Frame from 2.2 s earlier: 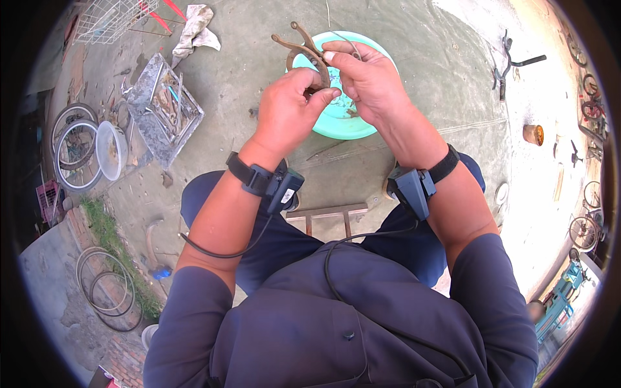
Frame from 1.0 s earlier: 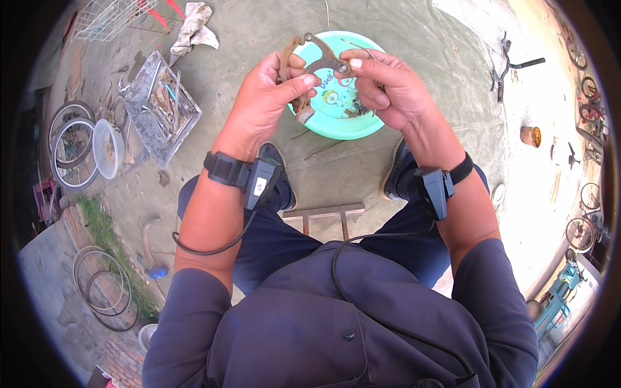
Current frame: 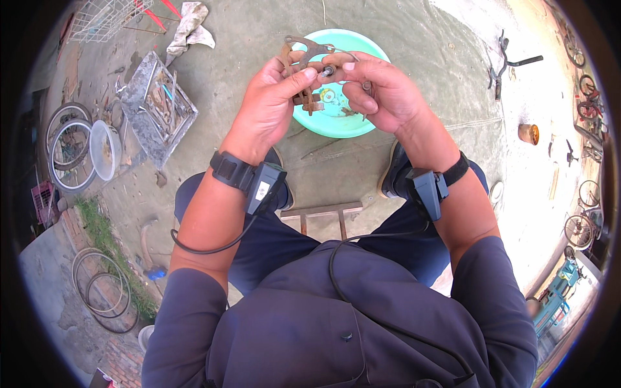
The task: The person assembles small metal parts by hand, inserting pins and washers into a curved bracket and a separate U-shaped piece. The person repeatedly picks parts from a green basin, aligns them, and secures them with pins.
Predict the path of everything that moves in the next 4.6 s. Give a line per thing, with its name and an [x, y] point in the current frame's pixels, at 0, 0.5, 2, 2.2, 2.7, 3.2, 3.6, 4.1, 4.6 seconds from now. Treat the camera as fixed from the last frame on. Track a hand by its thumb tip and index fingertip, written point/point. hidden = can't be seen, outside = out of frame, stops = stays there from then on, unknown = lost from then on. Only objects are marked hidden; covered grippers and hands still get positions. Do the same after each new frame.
rusty C-shaped brake arm: [286, 56] [287, 54] [266, 50] [266, 50] [264, 50] [266, 50] [266, 49] [275, 50] [293, 60]
rusty Y-shaped brake arm: [312, 49] [311, 49] [285, 50] [285, 51] [286, 49] [287, 47] [287, 45] [302, 45] [323, 52]
thin coiled wire spring: [367, 83] [357, 59] [389, 71] [389, 72] [387, 68] [384, 66] [378, 69] [370, 74] [343, 89]
dark metal pivot bolt: [329, 70] [325, 67] [303, 56] [303, 56] [303, 57] [303, 59] [304, 60] [313, 66] [328, 77]
left hand: [310, 67]/[310, 54] [318, 68]/[318, 49] [294, 60]/[290, 43] [295, 61]/[289, 42] [295, 61]/[286, 42] [296, 63]/[287, 42] [298, 65]/[288, 42] [309, 71]/[296, 45] [325, 79]/[311, 55]
right hand: [349, 61]/[327, 63] [336, 64]/[322, 62] [384, 54]/[376, 48] [384, 54]/[380, 48] [385, 52]/[379, 44] [387, 50]/[379, 45] [383, 54]/[375, 49] [373, 59]/[363, 55] [344, 80]/[338, 75]

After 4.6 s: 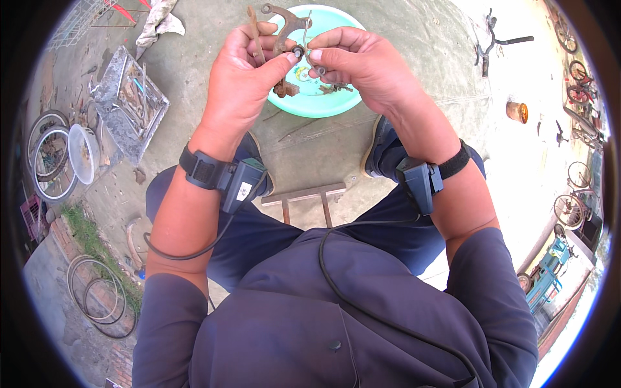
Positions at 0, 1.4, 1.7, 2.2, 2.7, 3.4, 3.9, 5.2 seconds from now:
rusty Y-shaped brake arm: [290, 24] [302, 32] [301, 31] [301, 30] [300, 32] [301, 33] [301, 34] [296, 28]
thin coiled wire spring: [313, 64] [315, 70] [315, 70] [314, 69] [313, 71] [309, 73] [298, 85] [333, 47]
dark metal pivot bolt: [297, 51] [306, 64] [305, 63] [305, 62] [305, 62] [304, 61] [296, 64] [330, 33]
left hand: [292, 54]/[277, 29] [300, 65]/[287, 40] [299, 63]/[287, 38] [297, 63]/[285, 39] [298, 63]/[288, 39] [295, 63]/[288, 36] [299, 67]/[289, 40] [286, 55]/[288, 40]
right hand: [315, 54]/[308, 49] [311, 51]/[309, 51] [311, 51]/[308, 55] [311, 51]/[303, 56] [314, 50]/[309, 55] [314, 52]/[311, 57] [309, 59]/[304, 56] [342, 26]/[344, 30]

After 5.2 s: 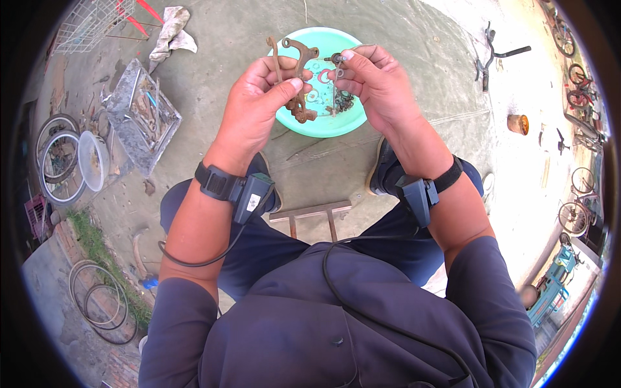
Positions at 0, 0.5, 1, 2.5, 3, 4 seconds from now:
rusty C-shaped brake arm: [277, 63] [286, 57] [314, 57] [263, 57] [282, 74] [286, 80]
rusty Y-shaped brake arm: [305, 54] [312, 60] [336, 73] [292, 46] [308, 62] [308, 69]
dark metal pivot bolt: [336, 59] [340, 55] [331, 58] [345, 49] [338, 52] [330, 58]
left hand: [296, 80]/[298, 66] [309, 92]/[309, 69] [321, 107]/[323, 84] [278, 77]/[278, 58] [298, 94]/[300, 70] [301, 82]/[306, 77]

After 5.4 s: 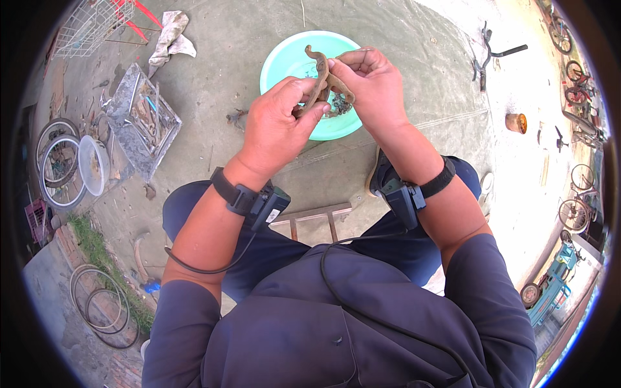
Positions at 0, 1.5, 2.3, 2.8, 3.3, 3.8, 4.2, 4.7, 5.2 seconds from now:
rusty C-shaped brake arm: [321, 76] [261, 64] [271, 66] [265, 60] [265, 62] [274, 65] [274, 67] [273, 64] [255, 56]
rusty Y-shaped brake arm: [338, 84] [323, 102] [324, 109] [318, 93] [310, 67] [308, 66] [311, 62] [309, 56] [325, 69]
thin coiled wire spring: [363, 58] [328, 71] [319, 77] [306, 62] [298, 52] [292, 53] [296, 54] [321, 80] [326, 80]
dark metal pivot bolt: hidden [316, 83] [317, 91] [311, 74] [314, 66] [319, 66] [324, 62] [321, 65] [345, 98]
left hand: [326, 108]/[320, 87] [283, 71]/[286, 61] [295, 83]/[301, 76] [290, 74]/[293, 69] [293, 68]/[294, 67] [296, 73]/[300, 73] [291, 69]/[300, 66] [289, 72]/[298, 65] [252, 66]/[270, 67]
right hand: [330, 63]/[336, 65] [327, 81]/[316, 73] [328, 87]/[312, 77] [318, 76]/[316, 68] [310, 80]/[311, 61] [305, 87]/[310, 63] [313, 80]/[319, 54] [328, 74]/[323, 58] [348, 78]/[337, 66]

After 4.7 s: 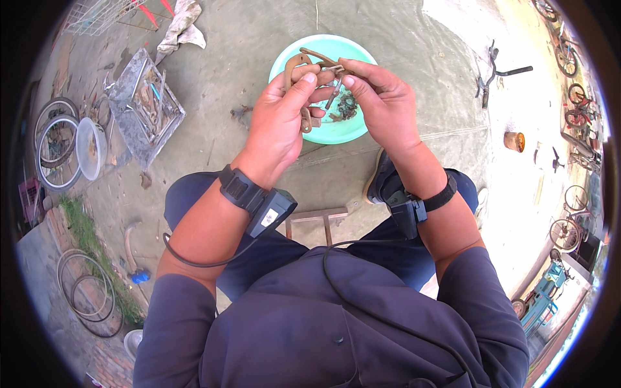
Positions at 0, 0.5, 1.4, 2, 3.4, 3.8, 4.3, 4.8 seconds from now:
rusty C-shaped brake arm: [292, 64] [275, 54] [286, 64] [281, 62] [276, 54] [292, 59] [305, 66] [310, 69]
rusty Y-shaped brake arm: [328, 60] [342, 75] [365, 103] [389, 123] [365, 79] [357, 66] [353, 57] [354, 56]
thin coiled wire spring: [337, 85] [342, 86] [381, 105] [412, 119] [381, 84] [368, 76] [354, 75] [355, 74]
dark metal pivot bolt: [339, 71] [359, 106] [388, 124] [407, 132] [386, 102] [375, 95] [366, 88] [365, 87]
left hand: [308, 74]/[316, 68] [271, 63]/[288, 67] [264, 61]/[283, 71] [256, 56]/[281, 66] [263, 59]/[280, 56] [279, 65]/[295, 61] [297, 74]/[317, 63] [305, 79]/[323, 70]
right hand: [345, 80]/[342, 64] [364, 86]/[354, 74] [386, 106]/[373, 94] [408, 116]/[402, 111] [385, 87]/[378, 76] [378, 79]/[372, 65] [374, 78]/[363, 64] [373, 78]/[363, 64]

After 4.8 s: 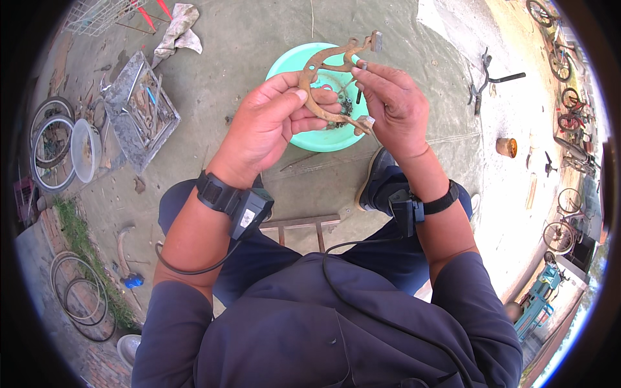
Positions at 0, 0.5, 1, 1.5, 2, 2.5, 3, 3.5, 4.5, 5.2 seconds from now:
rusty C-shaped brake arm: [306, 78] [300, 73] [270, 58] [317, 142] [328, 127] [320, 128] hidden hidden [293, 101] [319, 70]
rusty Y-shaped brake arm: [348, 65] [351, 63] [355, 59] [352, 61] [326, 70] [326, 74] [340, 108] [334, 108] [340, 111] [384, 64]
thin coiled wire spring: [349, 83] [350, 82] [350, 76] [342, 71] [317, 81] [310, 87] [311, 112] [307, 110] [319, 106] [366, 60]
dark metal pivot bolt: [359, 96] [361, 95] [364, 91] [351, 91] [347, 104] [342, 118] [336, 131] [329, 130] [331, 133] [369, 66]
left hand: [300, 88]/[318, 79] [294, 84]/[313, 76] [266, 72]/[279, 59] [335, 97]/[337, 93] [339, 77]/[338, 83] [334, 86]/[328, 92] [336, 138]/[327, 128] [324, 139]/[318, 126] [328, 141]/[314, 92] [296, 70]/[321, 60]
right hand: [367, 87]/[357, 73] [368, 85]/[359, 72] [372, 79]/[366, 67] [360, 80]/[369, 66] [339, 91]/[342, 70] [338, 101]/[341, 62] [343, 123]/[345, 112] [331, 126]/[325, 113] [335, 126]/[320, 122] [379, 66]/[366, 61]

